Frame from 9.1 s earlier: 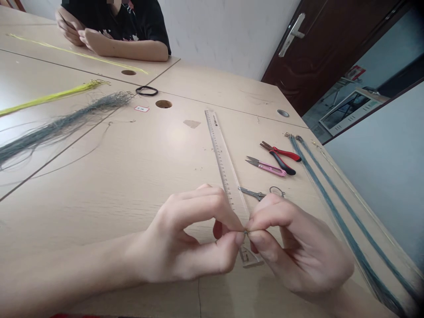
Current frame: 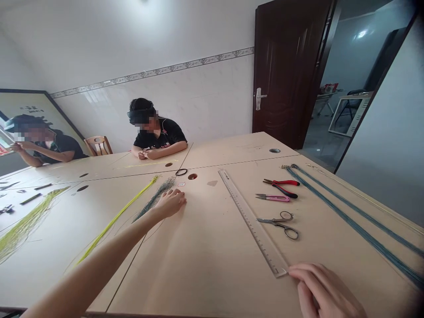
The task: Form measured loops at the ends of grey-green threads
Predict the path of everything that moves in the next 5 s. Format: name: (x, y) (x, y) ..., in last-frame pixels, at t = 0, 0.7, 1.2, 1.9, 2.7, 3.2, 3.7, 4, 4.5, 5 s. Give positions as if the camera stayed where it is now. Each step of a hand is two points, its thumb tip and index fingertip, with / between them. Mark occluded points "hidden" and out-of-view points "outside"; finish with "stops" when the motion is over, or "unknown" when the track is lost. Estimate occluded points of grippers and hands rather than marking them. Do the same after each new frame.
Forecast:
single grey-green thread: hidden (208, 254) (198, 258) (192, 235) (201, 232) (202, 233) (201, 234) (201, 235) stops
left hand: (186, 201)/(184, 198) outside/(245, 292) (254, 295)/(256, 302) (237, 210)/(239, 218) (242, 218)/(245, 228) (243, 218)/(244, 228) (243, 222)/(241, 230) (242, 223)/(241, 230) (242, 225)/(243, 233) (243, 228)/(244, 233)

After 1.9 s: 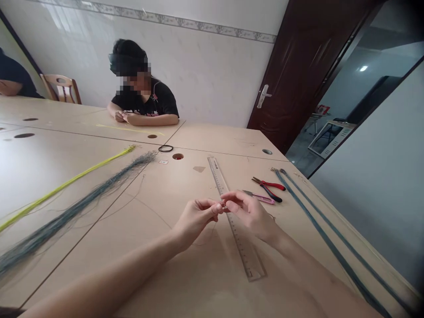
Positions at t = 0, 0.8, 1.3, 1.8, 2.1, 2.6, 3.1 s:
single grey-green thread: (166, 223) (178, 222) (178, 223) (177, 224) (176, 225) (178, 225) (179, 227)
left hand: (226, 205)/(224, 213) (229, 214)/(230, 225) (230, 214)/(229, 225) (228, 218)/(225, 226) (226, 219)/(223, 226) (226, 221)/(225, 230) (226, 224)/(227, 230)
right hand: (228, 201)/(222, 198) (231, 208)/(232, 214) (230, 211)/(231, 216) (229, 216)/(227, 218) (231, 217)/(228, 221) (233, 220)/(230, 224) (235, 222)/(236, 230)

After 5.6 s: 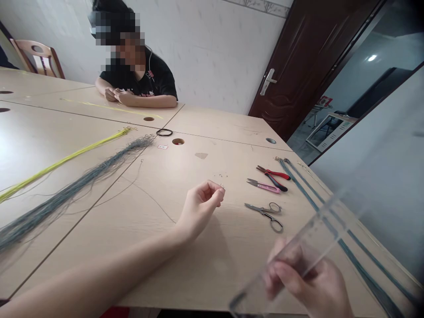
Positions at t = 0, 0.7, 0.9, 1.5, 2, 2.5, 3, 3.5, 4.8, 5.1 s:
clear plastic ruler: (331, 221) (292, 201) (295, 203) (297, 206) (296, 204) (297, 203) (297, 203) (297, 203) (297, 202) (268, 186)
single grey-green thread: (168, 216) (180, 211) (181, 213) (179, 215) (186, 212) (187, 211) (187, 211) (187, 211) (186, 212) (180, 213)
left hand: (223, 189)/(221, 199) (223, 190)/(223, 198) (225, 196)/(225, 203) (227, 194)/(226, 202) (237, 207)/(239, 213) (238, 209)/(240, 215) (239, 210)/(240, 216) (239, 209)/(240, 216) (240, 207)/(240, 216) (228, 195)/(228, 204)
right hand: (269, 250)/(277, 267) (263, 205)/(268, 201) (264, 204)/(270, 203) (264, 213)/(258, 203) (272, 212)/(269, 205) (274, 211)/(269, 205) (274, 211)/(270, 204) (274, 212)/(270, 205) (274, 209)/(268, 206) (249, 202)/(251, 230)

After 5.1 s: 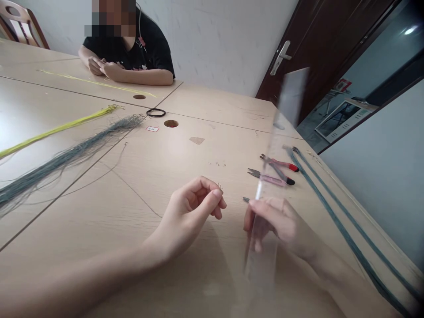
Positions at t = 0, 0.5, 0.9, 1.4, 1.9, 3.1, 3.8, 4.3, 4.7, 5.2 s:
clear plastic ruler: (275, 181) (231, 205) (226, 203) stops
single grey-green thread: (155, 212) (157, 214) (160, 217) (159, 220) (159, 220) (162, 215) (165, 213) stops
left hand: (221, 190)/(220, 201) (227, 197)/(225, 209) (234, 215)/(232, 226) (235, 215)/(234, 226) (234, 214)/(232, 224) (238, 222)/(235, 235) (240, 230)/(238, 241) (238, 229)/(235, 239) (239, 233)/(237, 244) (239, 235)/(236, 246)
right hand: (248, 199)/(248, 233) (232, 216)/(249, 240) (241, 204)/(243, 220) (241, 213)/(243, 223) (245, 210)/(245, 229) (247, 224)/(253, 233) (248, 236)/(250, 238) (247, 226)/(254, 244) (245, 229)/(257, 247) (244, 230)/(257, 246)

